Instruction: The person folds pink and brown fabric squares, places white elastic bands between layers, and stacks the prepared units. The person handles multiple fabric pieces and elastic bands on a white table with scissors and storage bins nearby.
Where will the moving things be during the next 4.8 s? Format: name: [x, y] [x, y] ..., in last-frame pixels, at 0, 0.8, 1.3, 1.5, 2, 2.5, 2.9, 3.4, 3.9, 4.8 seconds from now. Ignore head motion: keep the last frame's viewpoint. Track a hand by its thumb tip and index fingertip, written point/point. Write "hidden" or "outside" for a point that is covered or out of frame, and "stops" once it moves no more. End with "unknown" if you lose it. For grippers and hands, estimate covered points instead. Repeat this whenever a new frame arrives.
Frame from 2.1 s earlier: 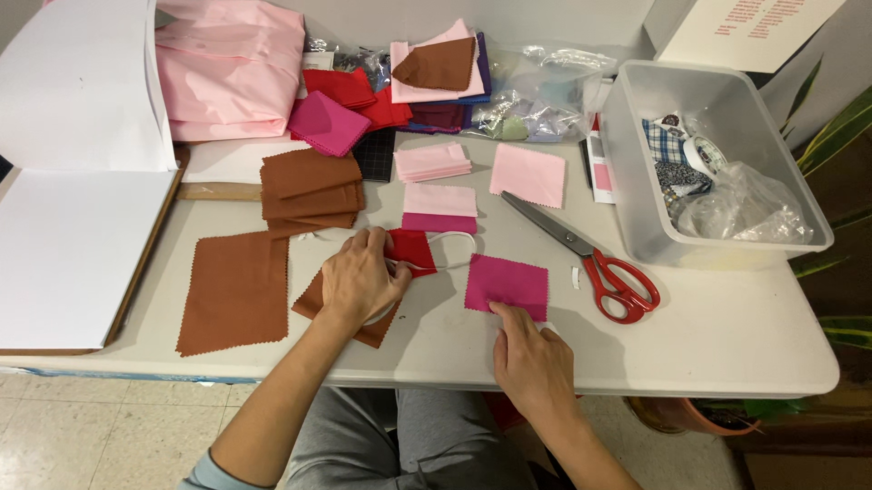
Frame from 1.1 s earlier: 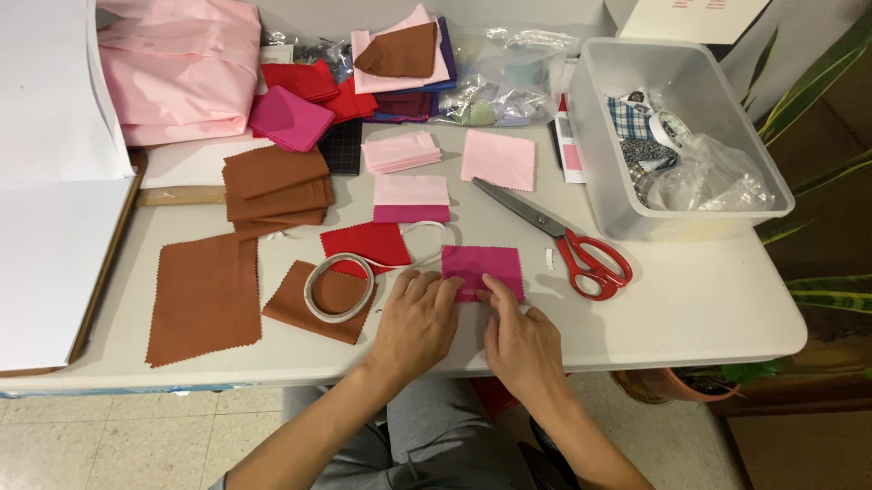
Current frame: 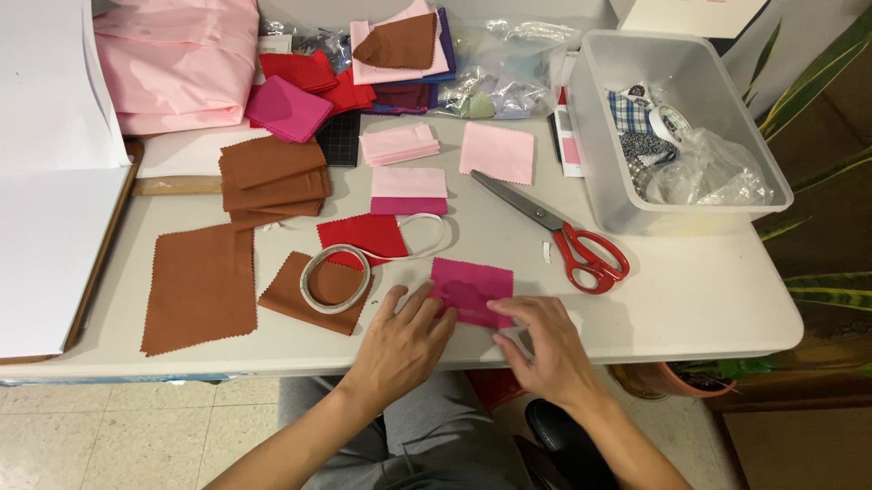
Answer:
magenta fabric square: [473, 291] [449, 297] [446, 287] stops
left hand: [446, 324]/[449, 313] [438, 329]/[432, 321] [428, 308]/[432, 300] [426, 308]/[434, 298] [417, 304]/[411, 277] [408, 304]/[393, 267] [406, 305]/[385, 261] [408, 306]/[386, 262] [408, 304]/[390, 263] [409, 303]/[397, 264]
right hand: [494, 341]/[495, 307] [471, 335]/[471, 285] [470, 301]/[469, 295] [471, 302]/[467, 287] [481, 289]/[485, 270] [477, 285]/[490, 261] stops

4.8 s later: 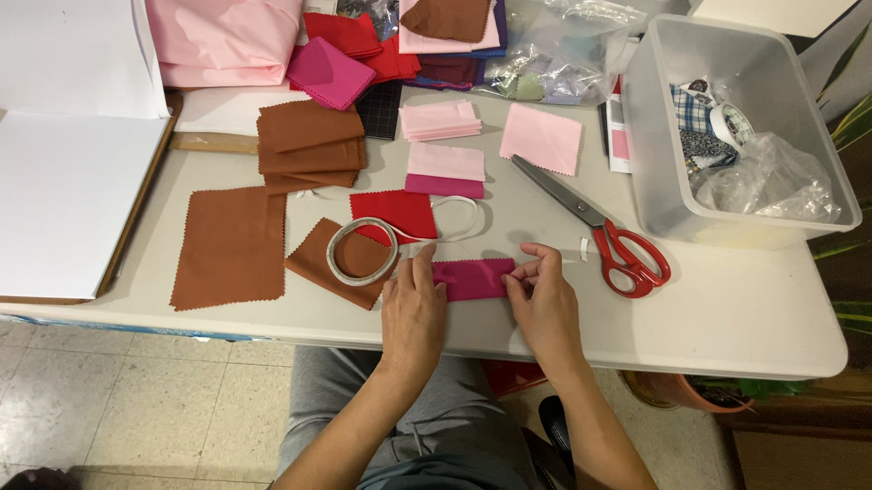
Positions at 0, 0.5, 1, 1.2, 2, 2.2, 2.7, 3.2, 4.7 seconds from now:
left hand: [437, 286]/[430, 245] [457, 299]/[467, 290] [469, 323]/[473, 286] [463, 320]/[471, 288] [451, 277]/[470, 264] [442, 276]/[463, 267] [426, 281]/[451, 269] [460, 309]/[466, 302] [442, 285]/[439, 285]
right hand: [510, 280]/[526, 249] [509, 282]/[531, 246] [508, 282]/[537, 242] [504, 282]/[535, 243] [481, 288]/[496, 256] [475, 287]/[481, 259] [485, 308]/[480, 323] [503, 316]/[488, 320] [509, 295]/[509, 292]

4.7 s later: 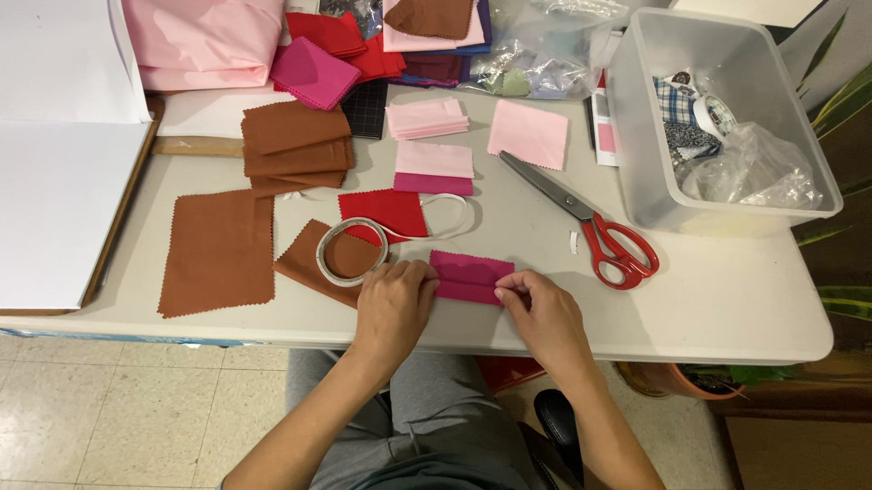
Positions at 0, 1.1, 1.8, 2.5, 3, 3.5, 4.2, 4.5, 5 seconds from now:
magenta fabric square: [471, 276] [471, 276] [471, 276] [470, 274] [470, 275] [470, 275] [470, 277] [484, 264] [430, 160]
left hand: [433, 284]/[430, 284] [433, 277]/[425, 263] [434, 279]/[422, 265] [452, 300]/[458, 292] [453, 316]/[456, 288] [452, 320]/[456, 292] [453, 313]/[456, 291] [464, 275]/[466, 262] [432, 160]/[410, 144]
right hand: [500, 291]/[500, 289] [505, 288]/[515, 274] [503, 288]/[516, 270] [502, 291]/[514, 274] [498, 288]/[506, 285] [500, 332]/[486, 285] [507, 309]/[505, 293] [490, 260]/[500, 257] [460, 182]/[482, 154]

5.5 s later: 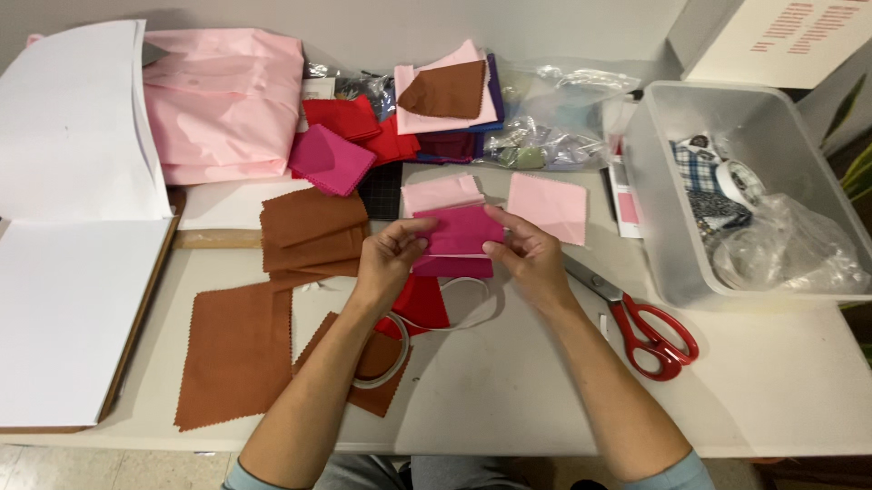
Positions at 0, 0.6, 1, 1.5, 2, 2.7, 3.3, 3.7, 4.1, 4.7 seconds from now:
left hand: [426, 239]/[430, 220] [420, 250]/[425, 204] [404, 247]/[410, 209] [418, 259]/[431, 251] [415, 246]/[430, 241] [361, 272]/[370, 264] [339, 289]/[342, 279] [347, 230]/[351, 219] [347, 231]/[348, 220] [349, 195]/[343, 177]
right hand: [479, 246]/[484, 204] [483, 250]/[494, 206] [483, 248]/[500, 206] [485, 264]/[480, 246] [489, 239]/[481, 231] [490, 271]/[486, 264] [408, 211]/[407, 198] [352, 159]/[376, 126] [343, 144]/[347, 131] [379, 162]/[385, 159]

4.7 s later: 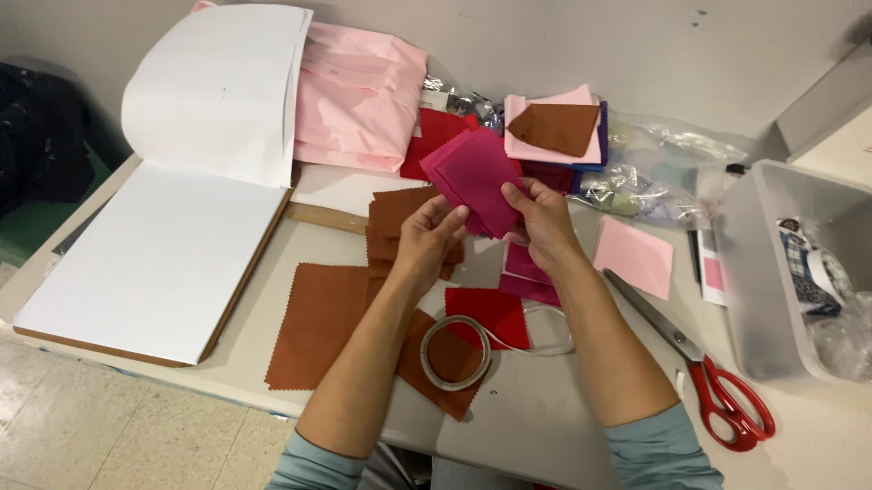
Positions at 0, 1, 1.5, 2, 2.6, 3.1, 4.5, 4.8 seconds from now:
stack of magenta fabric squares: [474, 180] [472, 197] [464, 207] [462, 214] [473, 226] [467, 228] stops
left hand: [472, 207]/[465, 189] [468, 243]/[465, 214] [463, 215]/[461, 191] [469, 223]/[468, 200] [479, 239]/[477, 207] [472, 223]/[466, 202] [466, 213]/[469, 214] [463, 215]/[469, 216]
right hand: [504, 183]/[505, 182] [504, 190]/[504, 192] [489, 197]/[488, 200] [483, 202]/[491, 187] [486, 208]/[498, 190] [497, 209]/[499, 189] [475, 220]/[476, 208] [476, 220]/[477, 209]

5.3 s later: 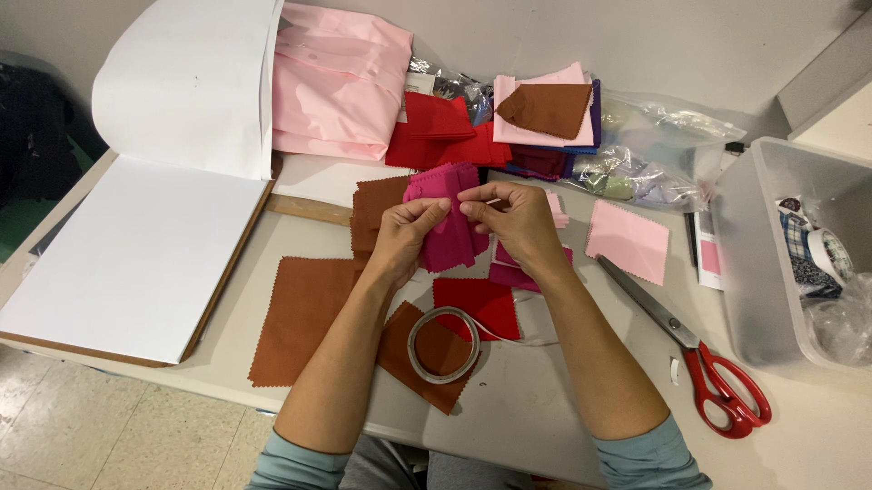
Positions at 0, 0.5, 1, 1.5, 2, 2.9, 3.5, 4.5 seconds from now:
stack of magenta fabric squares: [446, 218] [445, 218] [447, 219] [446, 217] [435, 214] [471, 173] [509, 196] [513, 197]
magenta fabric square: hidden hidden hidden hidden [458, 207] [641, 404] stops
left hand: [448, 202]/[455, 202] [451, 202]/[454, 205] [450, 203]/[455, 205] [447, 200]/[455, 201] [439, 198]/[412, 161] [471, 187]/[442, 153] [505, 241]/[486, 174] [509, 225]/[509, 186]
right hand: [459, 208]/[462, 196] [455, 208]/[458, 198] [460, 207]/[463, 197] [453, 213]/[461, 196] [476, 187]/[468, 186] [595, 323]/[595, 310] [505, 215]/[532, 194] [521, 214]/[519, 218]

